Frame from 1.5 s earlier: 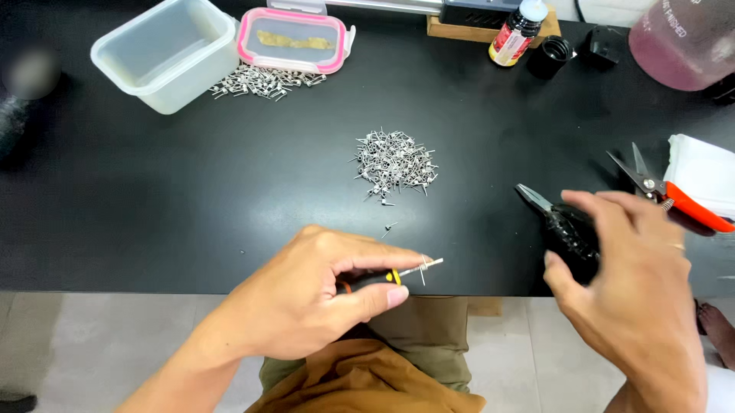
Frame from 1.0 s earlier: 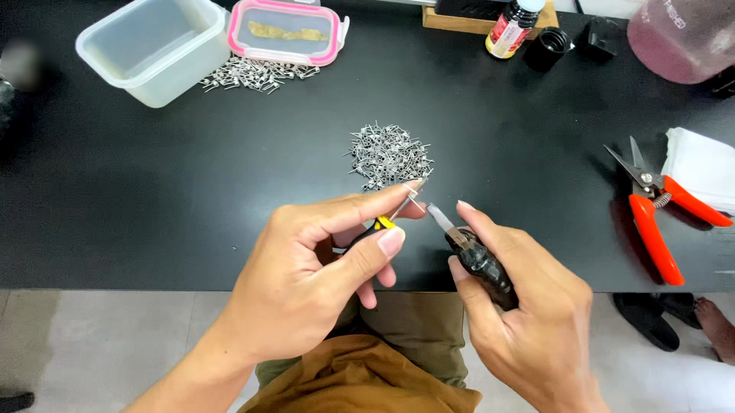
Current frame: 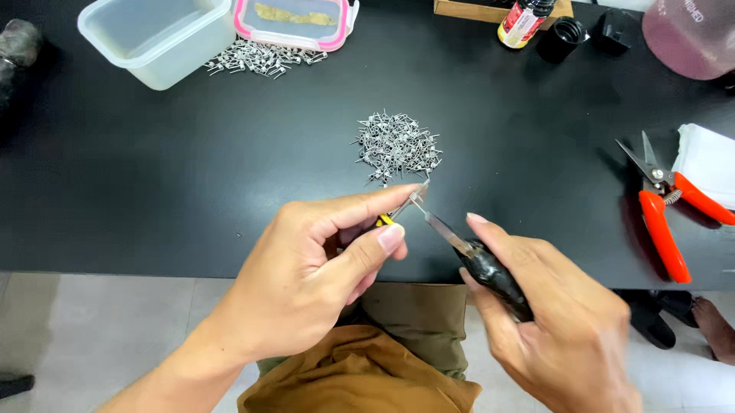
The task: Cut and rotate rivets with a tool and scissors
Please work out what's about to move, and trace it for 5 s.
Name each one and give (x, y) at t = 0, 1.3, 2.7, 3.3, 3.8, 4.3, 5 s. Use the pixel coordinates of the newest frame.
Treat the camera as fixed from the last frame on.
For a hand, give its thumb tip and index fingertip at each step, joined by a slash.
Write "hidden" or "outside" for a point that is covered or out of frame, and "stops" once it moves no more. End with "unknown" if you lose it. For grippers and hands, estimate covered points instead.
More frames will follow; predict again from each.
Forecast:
small black and yellow screwdriver: (384, 221) (382, 235) (368, 237) (363, 241) hidden hidden hidden
pliers with black taped handles: (482, 264) (491, 269) (494, 277) (489, 291) (538, 304) (511, 316) (506, 318)
small metal spring rivet: (415, 200) (413, 216) (405, 236) (403, 231) (390, 253) (403, 316) (406, 318)
left hand: (392, 237)/(422, 190) (400, 253)/(418, 207) (395, 238)/(402, 249) (389, 231)/(398, 235) (382, 264)/(383, 247) (408, 307)/(403, 299) (405, 302)/(403, 300)
right hand: (475, 263)/(474, 222) (479, 273)/(467, 229) (496, 276)/(471, 234) (484, 298)/(469, 248) (503, 306)/(508, 253) (499, 291)/(460, 275) (485, 292)/(454, 278)

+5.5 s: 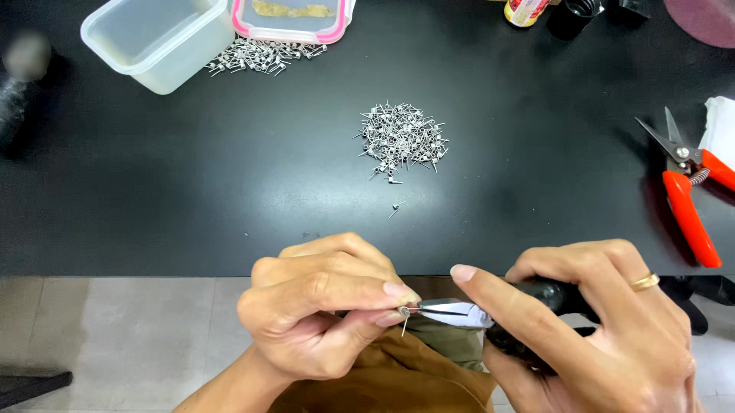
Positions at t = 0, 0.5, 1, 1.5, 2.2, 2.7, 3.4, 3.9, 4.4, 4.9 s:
small black and yellow screwdriver: hidden hidden hidden hidden (367, 310) hidden hidden hidden (395, 283) (403, 264)
pliers with black taped handles: (517, 313) (535, 296) (519, 325) (509, 321) (509, 318) (513, 318) (511, 322) (516, 323) (511, 285) (501, 256)
small metal spring rivet: (405, 313) (400, 319) (405, 320) (402, 318) (400, 325) (407, 324) (408, 326) (403, 329) (430, 289) (452, 256)
left hand: (401, 294)/(397, 298) (398, 301)/(392, 298) (394, 295)/(393, 307) (395, 294)/(390, 304) (405, 325)/(389, 310) (409, 315)/(400, 309) (412, 316)/(403, 313) (410, 320)/(400, 317) (437, 291)/(434, 291) (417, 281)/(458, 263)
right hand: (512, 304)/(464, 274) (533, 277)/(490, 250) (511, 312)/(469, 280) (514, 307)/(457, 278) (498, 312)/(446, 288) (498, 284)/(459, 278) (500, 283)/(458, 279) (528, 285)/(463, 278) (436, 283)/(467, 264) (448, 265)/(468, 233)

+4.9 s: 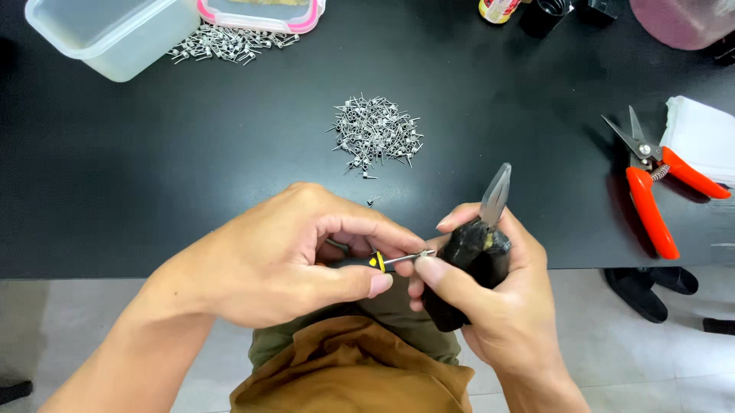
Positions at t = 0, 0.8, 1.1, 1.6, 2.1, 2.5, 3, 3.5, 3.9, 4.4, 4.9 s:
small black and yellow screwdriver: (374, 263) (339, 215) (336, 217) (332, 232) (335, 235) (338, 238) (358, 262) (279, 207) (182, 143) (317, 248) (323, 240)
pliers with black taped handles: (473, 252) (370, 310) (366, 308) (383, 324) (379, 318) (433, 305) (444, 266) (475, 290) (555, 224) (535, 214) (535, 214)
small metal spring rivet: (425, 254) (379, 211) (377, 213) (371, 229) (375, 233) (380, 234) (404, 256) (319, 204) (272, 141) (213, 63) (213, 63)
small metal spring rivet: (371, 202) (371, 202) (371, 202) (371, 202) (371, 202) (371, 202) (371, 202) (371, 202) (371, 202) (371, 202) (387, 226)
left hand: (388, 279)/(430, 260) (362, 234)/(380, 214) (361, 237)/(377, 215) (354, 253)/(374, 232) (355, 254)/(374, 234) (359, 261)/(382, 231) (381, 282)/(411, 273) (294, 226)/(320, 207) (200, 154)/(179, 37) (333, 266)/(351, 250) (337, 256)/(362, 238)
right hand: (422, 262)/(441, 229) (378, 295)/(344, 275) (376, 294)/(339, 276) (391, 318)/(356, 289) (385, 312)/(354, 298) (438, 304)/(407, 280) (403, 266)/(422, 247) (451, 283)/(457, 262) (560, 228)/(542, 191) (390, 225)/(386, 191) (420, 205)/(416, 205)

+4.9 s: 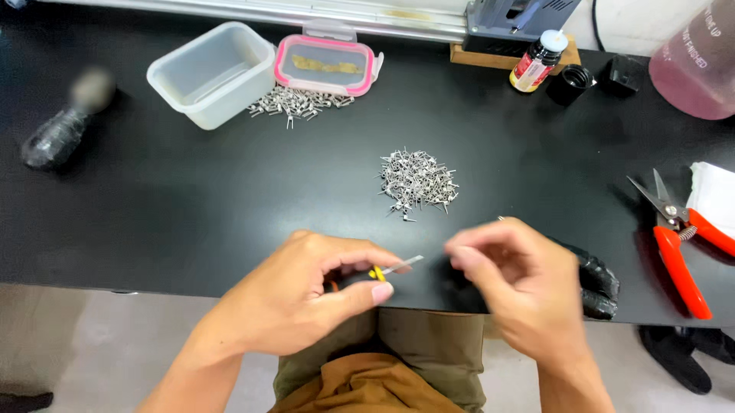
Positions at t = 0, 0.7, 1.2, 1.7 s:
small black and yellow screwdriver: (374, 274) (412, 308) (408, 272) (408, 253)
pliers with black taped handles: (577, 268) (577, 268) (544, 254) (490, 285)
small metal spring rivet: (425, 266) (450, 303) (441, 260) (436, 224)
left hand: (387, 290)/(407, 275) (423, 330)/(454, 302) (417, 283)/(454, 256) (422, 268)/(446, 215)
right hand: (460, 250)/(455, 250) (448, 309)/(458, 293) (549, 289)/(541, 228) (479, 283)/(480, 238)

